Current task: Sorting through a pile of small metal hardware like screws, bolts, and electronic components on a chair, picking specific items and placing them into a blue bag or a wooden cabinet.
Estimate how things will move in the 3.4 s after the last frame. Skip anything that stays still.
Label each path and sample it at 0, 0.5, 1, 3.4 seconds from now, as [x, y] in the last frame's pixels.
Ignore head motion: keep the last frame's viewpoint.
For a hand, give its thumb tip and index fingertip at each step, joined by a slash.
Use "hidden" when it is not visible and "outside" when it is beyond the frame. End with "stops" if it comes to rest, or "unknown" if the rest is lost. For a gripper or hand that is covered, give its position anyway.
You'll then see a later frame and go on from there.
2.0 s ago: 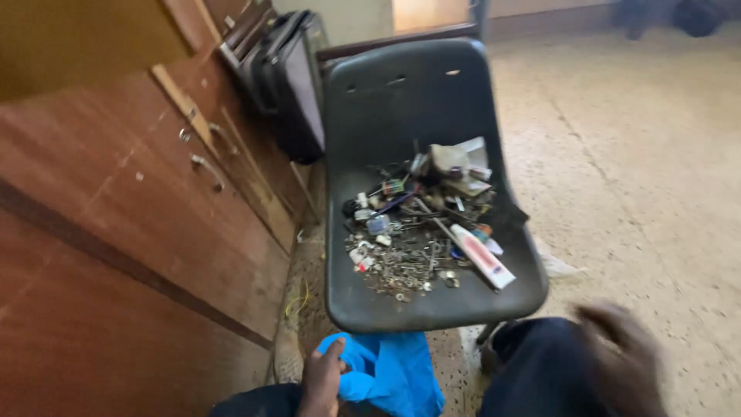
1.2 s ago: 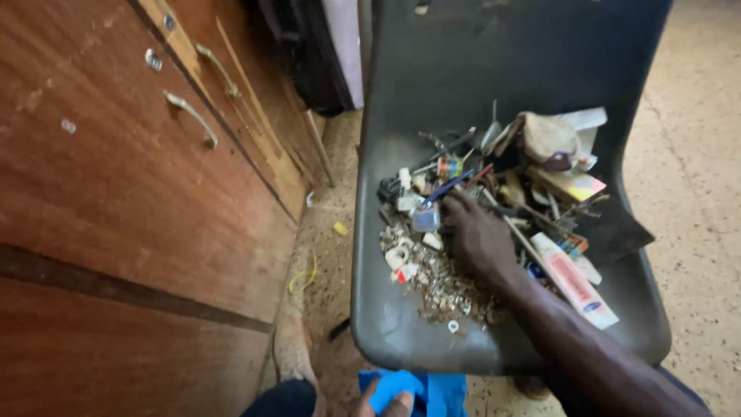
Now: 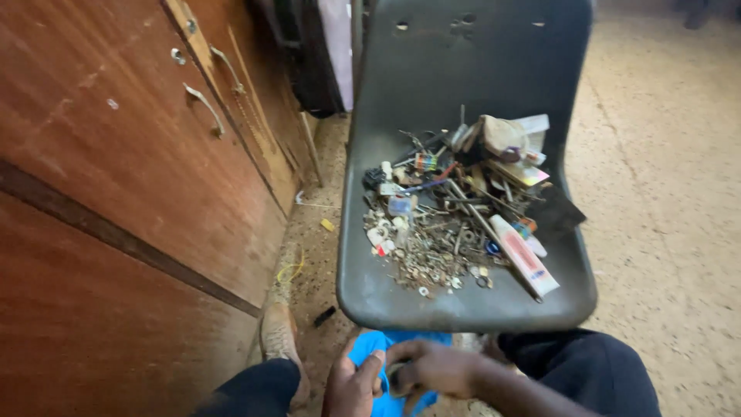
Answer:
blue bag: [399, 365] [397, 369] [396, 348] [410, 396]
left hand: [377, 355]/[374, 339] [361, 352]/[362, 347] [366, 346]/[359, 336] [375, 343]/[360, 360]
right hand: [402, 385]/[384, 377] [411, 393]/[413, 397] [394, 181]/[389, 171] unknown

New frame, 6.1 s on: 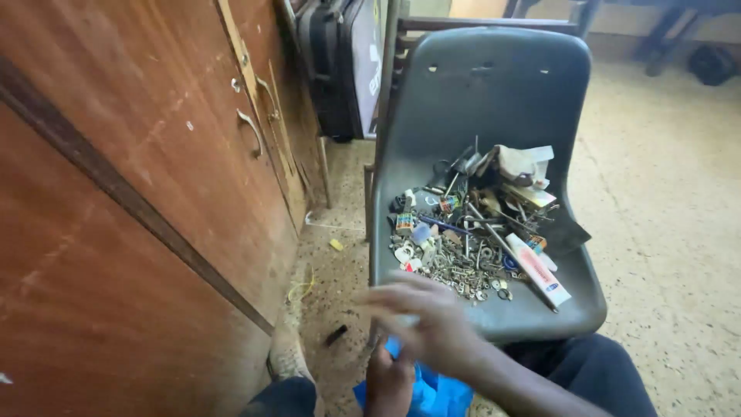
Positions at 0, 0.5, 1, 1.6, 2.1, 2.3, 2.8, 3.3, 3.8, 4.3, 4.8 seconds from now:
blue bag: hidden [480, 376] [475, 377] [478, 384] [476, 386] [472, 381] [464, 375] [462, 376] [450, 376] [456, 375] [463, 375]
blue pen: [443, 225] [443, 225] [443, 225] [443, 225] [443, 225] [513, 245] [479, 216] [474, 219] stops
small translucent blue case: [421, 232] [421, 232] [421, 232] [421, 232] [421, 232] [421, 232] [421, 232] [456, 259] [461, 248] outside hidden
thin pale strip: hidden hidden hidden [520, 305] [490, 259] [476, 256] [476, 202] [476, 220] hidden hidden hidden
right hand: [373, 309]/[366, 302] [501, 278]/[498, 275] [513, 269]/[507, 277] [528, 329]/[515, 318] [495, 276]/[497, 285] [482, 267]/[484, 276] [491, 206]/[496, 196] [455, 266]/[457, 248] [463, 255]/[470, 253] outside [403, 352]/[391, 336]

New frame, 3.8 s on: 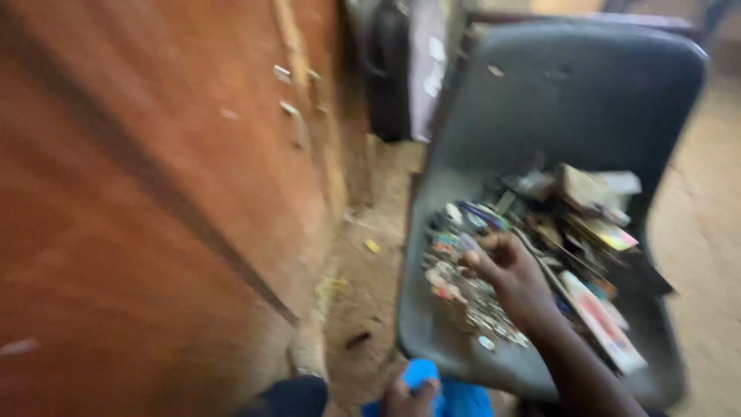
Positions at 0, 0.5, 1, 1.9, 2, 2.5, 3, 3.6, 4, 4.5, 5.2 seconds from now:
blue bag: [442, 394] [449, 398] [458, 404] [468, 406] [467, 408] outside [462, 412] stops

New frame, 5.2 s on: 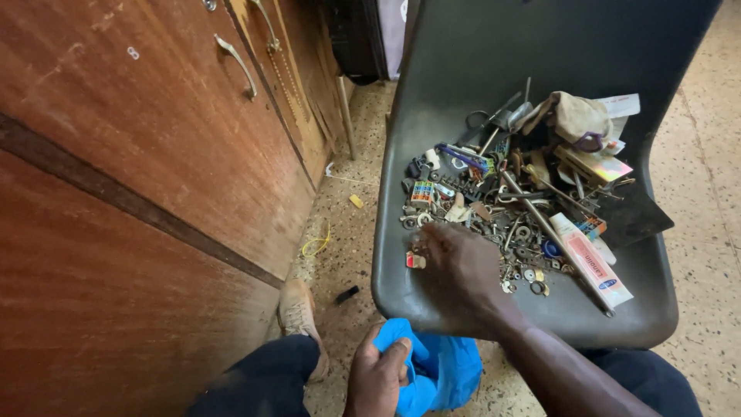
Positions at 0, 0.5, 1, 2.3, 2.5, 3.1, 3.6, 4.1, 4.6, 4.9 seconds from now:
beige scrap piece: [457, 210] [457, 210] [457, 210] [457, 210] [457, 210] [457, 210] [457, 210] [444, 246] [293, 325] hidden
left hand: [406, 338]/[395, 352] [406, 340]/[401, 351] [410, 338]/[394, 354] [406, 340]/[394, 352] [406, 336]/[412, 334] [405, 338]/[408, 329] [400, 343]/[394, 351] [400, 339]/[403, 340] [402, 340]/[410, 330] [402, 341]/[391, 352]
right hand: [423, 235]/[417, 232] [426, 244]/[423, 256] [445, 226]/[452, 233] [501, 201]/[476, 216] [470, 212]/[469, 228] [409, 400]/[408, 386] [452, 223]/[461, 183] [449, 254]/[448, 246] [373, 295]/[365, 276] [451, 217]/[448, 215]

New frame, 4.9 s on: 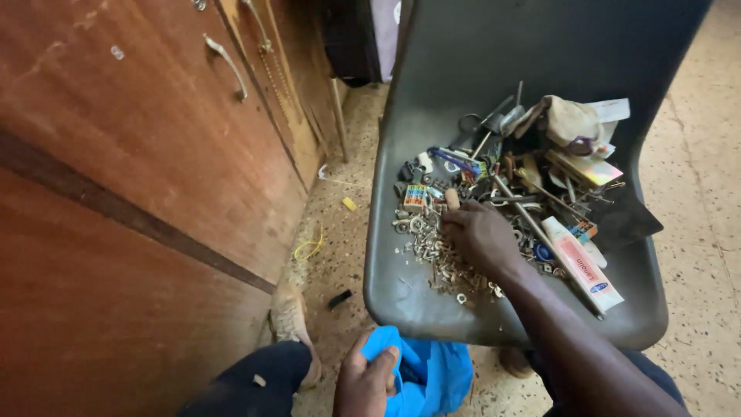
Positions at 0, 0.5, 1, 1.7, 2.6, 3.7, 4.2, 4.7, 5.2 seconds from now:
blue bag: [424, 375] [421, 373] [422, 373] [423, 373] [421, 369] [422, 371] [422, 374] [421, 377] [421, 391]
left hand: [394, 346]/[382, 358] [393, 345]/[366, 361] [393, 346]/[389, 359] [393, 350]/[395, 349] [389, 344]/[382, 354] [388, 347]/[380, 361] [392, 343]/[381, 357] [396, 343]/[379, 359] [409, 363]/[406, 361]
right hand: [444, 221]/[440, 219] [441, 232]/[439, 239] [412, 234]/[409, 221] [406, 230]/[410, 235] [449, 201]/[435, 205] [403, 243]/[396, 238] [434, 238]/[426, 247] [453, 228]/[453, 244] [389, 377]/[389, 384]

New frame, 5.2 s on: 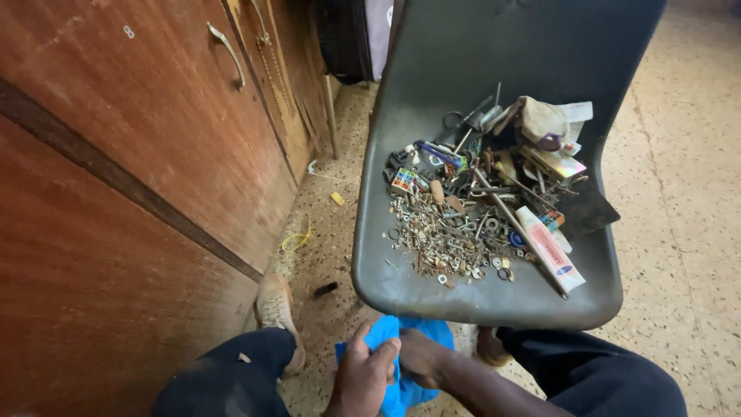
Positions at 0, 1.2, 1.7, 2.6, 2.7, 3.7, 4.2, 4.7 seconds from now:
left hand: [395, 339]/[392, 338] [374, 327]/[364, 337] [374, 322]/[377, 311] [374, 321]/[375, 312] [374, 322]/[375, 312] [375, 321]/[374, 329] [379, 321]/[374, 330] [378, 316]/[377, 305]
right hand: [375, 354]/[375, 359] [477, 228]/[472, 210] [448, 239]/[442, 235] [441, 233]/[434, 232] [440, 234]/[434, 230] [430, 260]/[424, 258] [468, 225]/[454, 228] [441, 253]/[435, 260]

